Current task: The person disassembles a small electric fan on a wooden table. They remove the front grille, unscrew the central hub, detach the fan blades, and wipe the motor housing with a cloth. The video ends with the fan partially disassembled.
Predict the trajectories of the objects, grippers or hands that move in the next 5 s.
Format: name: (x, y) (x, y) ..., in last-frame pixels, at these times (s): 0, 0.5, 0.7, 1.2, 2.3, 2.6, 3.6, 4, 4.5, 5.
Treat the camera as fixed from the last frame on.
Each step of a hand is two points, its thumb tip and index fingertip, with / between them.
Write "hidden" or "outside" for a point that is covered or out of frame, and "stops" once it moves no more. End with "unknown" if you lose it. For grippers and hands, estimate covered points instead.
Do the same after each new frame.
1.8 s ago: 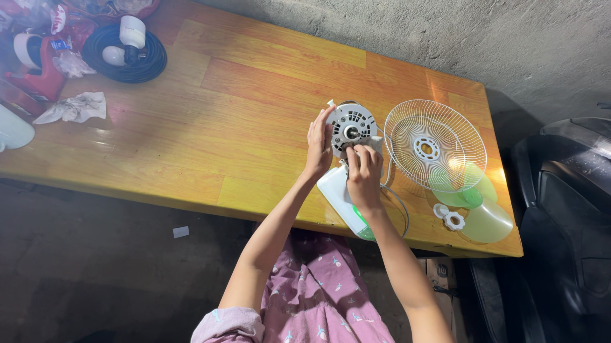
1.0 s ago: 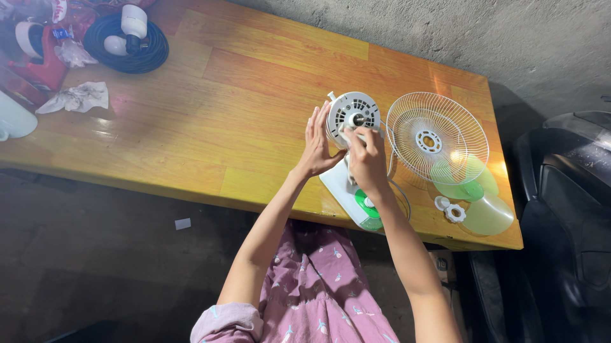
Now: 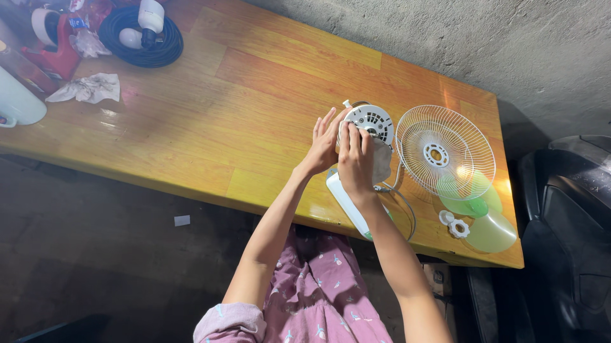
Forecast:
grayish-white wiping cloth: (378, 157) (378, 155) (378, 158) (351, 130) (373, 154) (373, 149) (377, 147) (380, 151) (374, 156) (369, 156)
left hand: (347, 146)/(349, 113) (346, 144)/(350, 113) (345, 145)/(350, 115) (346, 148)/(349, 112) (354, 163)/(346, 111) (353, 158)/(346, 109) (349, 142)/(340, 116) (350, 141)/(339, 116) (354, 139)/(337, 115) (351, 136)/(335, 115)
right hand: (343, 144)/(345, 123) (346, 134)/(349, 117) (345, 141)/(345, 121) (352, 144)/(353, 124) (370, 169)/(361, 153) (357, 163)/(351, 147) (363, 157)/(359, 139) (373, 158)/(370, 143) (372, 141)/(375, 127) (372, 141)/(374, 129)

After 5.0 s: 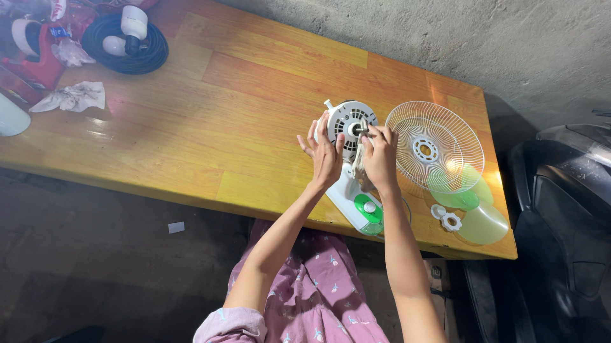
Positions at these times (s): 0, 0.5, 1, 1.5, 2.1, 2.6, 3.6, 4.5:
grayish-white wiping cloth: (361, 154) (352, 138) (356, 143) (357, 143) (364, 151) (363, 155) (361, 167) (360, 168)
left hand: (342, 135)/(324, 115) (339, 137)/(327, 115) (341, 136)/(330, 116) (341, 136)/(332, 116) (339, 137)/(332, 115) (339, 136)/(330, 115) (333, 134)/(325, 115) (345, 147)/(318, 123)
right hand: (363, 140)/(364, 128) (347, 145)/(350, 128) (350, 150)/(350, 133) (351, 150)/(348, 133) (361, 161)/(353, 143) (364, 153)/(363, 141) (363, 169)/(357, 156) (368, 167)/(361, 153)

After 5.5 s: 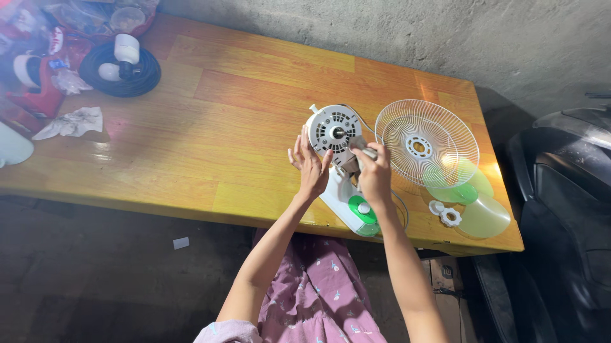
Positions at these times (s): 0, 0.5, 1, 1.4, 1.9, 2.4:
grayish-white wiping cloth: (358, 152) (359, 136) (355, 135) (355, 127) (348, 115) (347, 113)
left hand: (332, 150)/(305, 130) (333, 151)/(304, 129) (330, 141)/(310, 123) (319, 125)/(317, 118) (323, 123)/(328, 115) (324, 121)/(329, 114)
right hand: (361, 156)/(355, 145) (355, 139)/(352, 118) (356, 138)/(351, 118) (355, 137)/(344, 123) (344, 127)/(339, 111) (344, 124)/(340, 107)

